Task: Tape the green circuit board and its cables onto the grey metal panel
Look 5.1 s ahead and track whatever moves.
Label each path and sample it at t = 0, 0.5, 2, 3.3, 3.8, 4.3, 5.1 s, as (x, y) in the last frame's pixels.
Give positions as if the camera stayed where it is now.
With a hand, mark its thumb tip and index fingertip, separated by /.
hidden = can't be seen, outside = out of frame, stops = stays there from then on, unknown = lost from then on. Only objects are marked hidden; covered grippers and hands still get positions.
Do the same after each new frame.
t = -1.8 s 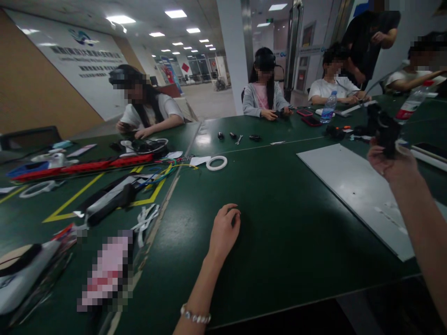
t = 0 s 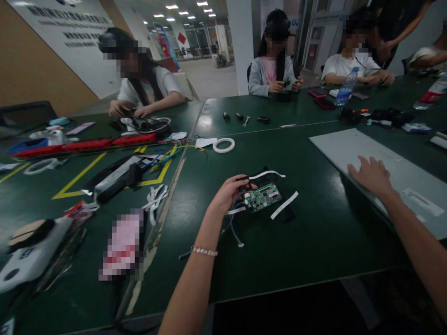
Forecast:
green circuit board on black bracket with cables: (263, 197) (256, 192) (255, 192) (271, 200) (285, 187) (289, 187) (293, 184)
grey metal panel: (388, 179) hidden (300, 195) (303, 199) stops
white tape strip: (237, 210) (232, 207) (231, 207) (243, 214) (247, 202) (257, 191) (243, 182)
white tape strip: (267, 173) (261, 167) (260, 167) (276, 175) (285, 164) (288, 162) (294, 159)
white tape strip: (284, 205) (279, 197) (280, 197) (296, 210) (309, 199) (312, 199) (318, 196)
left hand: (250, 181)/(248, 176) (244, 178)/(242, 173) (243, 178)/(242, 173) (259, 183)/(259, 178) (265, 190)/(268, 179) (267, 199)/(269, 197) (252, 176)/(253, 172)

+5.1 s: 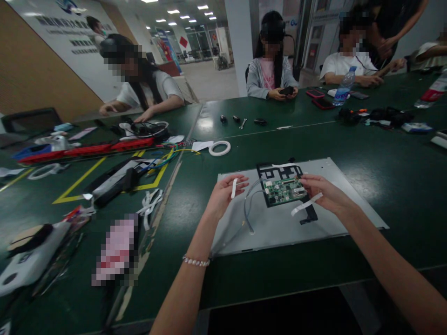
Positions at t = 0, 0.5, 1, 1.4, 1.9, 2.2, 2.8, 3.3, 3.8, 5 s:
white tape strip: (234, 188) (229, 173) (244, 178) (246, 175) (249, 175) (252, 175) (248, 174) (260, 173) (275, 162) hidden
white tape strip: (285, 165) (284, 170) (286, 174) (284, 177) (289, 176) (295, 175) (288, 167) (286, 169) (288, 173) (288, 177)
white tape strip: (307, 204) (300, 206) stops
left hand: (243, 182)/(244, 177) (239, 177)/(244, 181) (251, 184)/(254, 195) (252, 182)/(251, 197) (252, 182)/(256, 183) (256, 186)/(252, 173) (254, 182)/(252, 170) (265, 180)/(263, 181) (275, 167)/(281, 171) (280, 177)/(284, 175)
right hand: (300, 183)/(297, 180) (295, 186)/(290, 184) (294, 188)/(290, 186) (295, 188)/(298, 191) (305, 173)/(300, 174) (294, 176)/(294, 177) (300, 170)/(296, 171) (296, 174)/(293, 174) (292, 175)/(291, 177) (297, 180)/(295, 178)

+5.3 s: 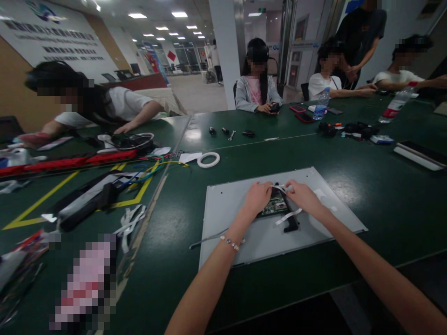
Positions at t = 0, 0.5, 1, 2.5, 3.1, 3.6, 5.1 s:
white tape strip: hidden hidden hidden (306, 288) outside (290, 329) (241, 216)
white tape strip: (288, 216) (288, 216) (289, 216) (314, 255) (301, 244) (284, 240) (264, 202)
left hand: (270, 188)/(273, 186) (271, 188)/(274, 186) (272, 190)/(276, 186) (297, 265)/(298, 271) (293, 282)/(284, 279) (280, 295)/(281, 280) (238, 205)/(240, 209)
right hand: (288, 192)/(286, 189) (294, 196)/(294, 189) (296, 204)/(295, 204) (309, 267)/(300, 268) (313, 266)/(303, 265) (286, 272)/(284, 264) (263, 223)/(252, 212)

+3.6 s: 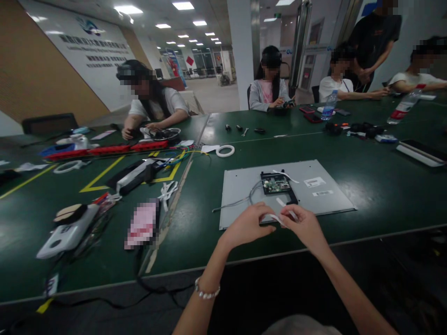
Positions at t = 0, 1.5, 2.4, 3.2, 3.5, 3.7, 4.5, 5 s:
white tape strip: (277, 220) (252, 187) (252, 183) (254, 185) stops
white tape strip: (281, 202) (268, 179) hidden hidden hidden (273, 194) (279, 201) (284, 206)
left hand: (275, 228)/(277, 221) (248, 181)/(249, 185) (249, 182)/(249, 178) (252, 186)/(254, 182) (252, 188)/(255, 181) (252, 187)/(256, 180) (261, 197)/(254, 176) (282, 199)/(284, 200)
right hand: (280, 217)/(280, 215) (266, 192)/(259, 185) (259, 202)/(252, 195) (262, 207)/(256, 200) (266, 208)/(258, 201) (275, 208)/(266, 197) (302, 197)/(296, 192) (285, 209)/(281, 206)

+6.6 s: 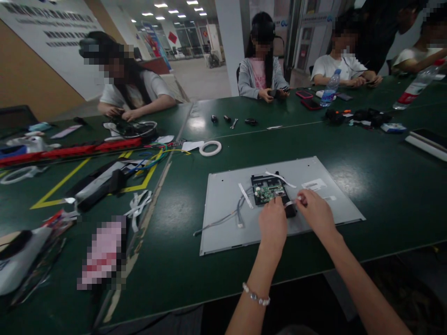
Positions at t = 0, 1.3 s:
left hand: (279, 207)/(280, 205) (251, 245)/(251, 252)
right hand: (299, 200)/(298, 198) (315, 238)/(301, 207)

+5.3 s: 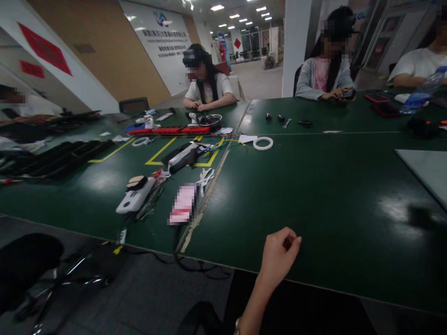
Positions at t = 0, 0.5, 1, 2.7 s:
green circuit board on black bracket with cables: hidden hidden (362, 196) (292, 216)
left hand: (300, 239)/(299, 247) (300, 240)/(300, 248) (300, 241)/(300, 248) (320, 255)/(305, 219)

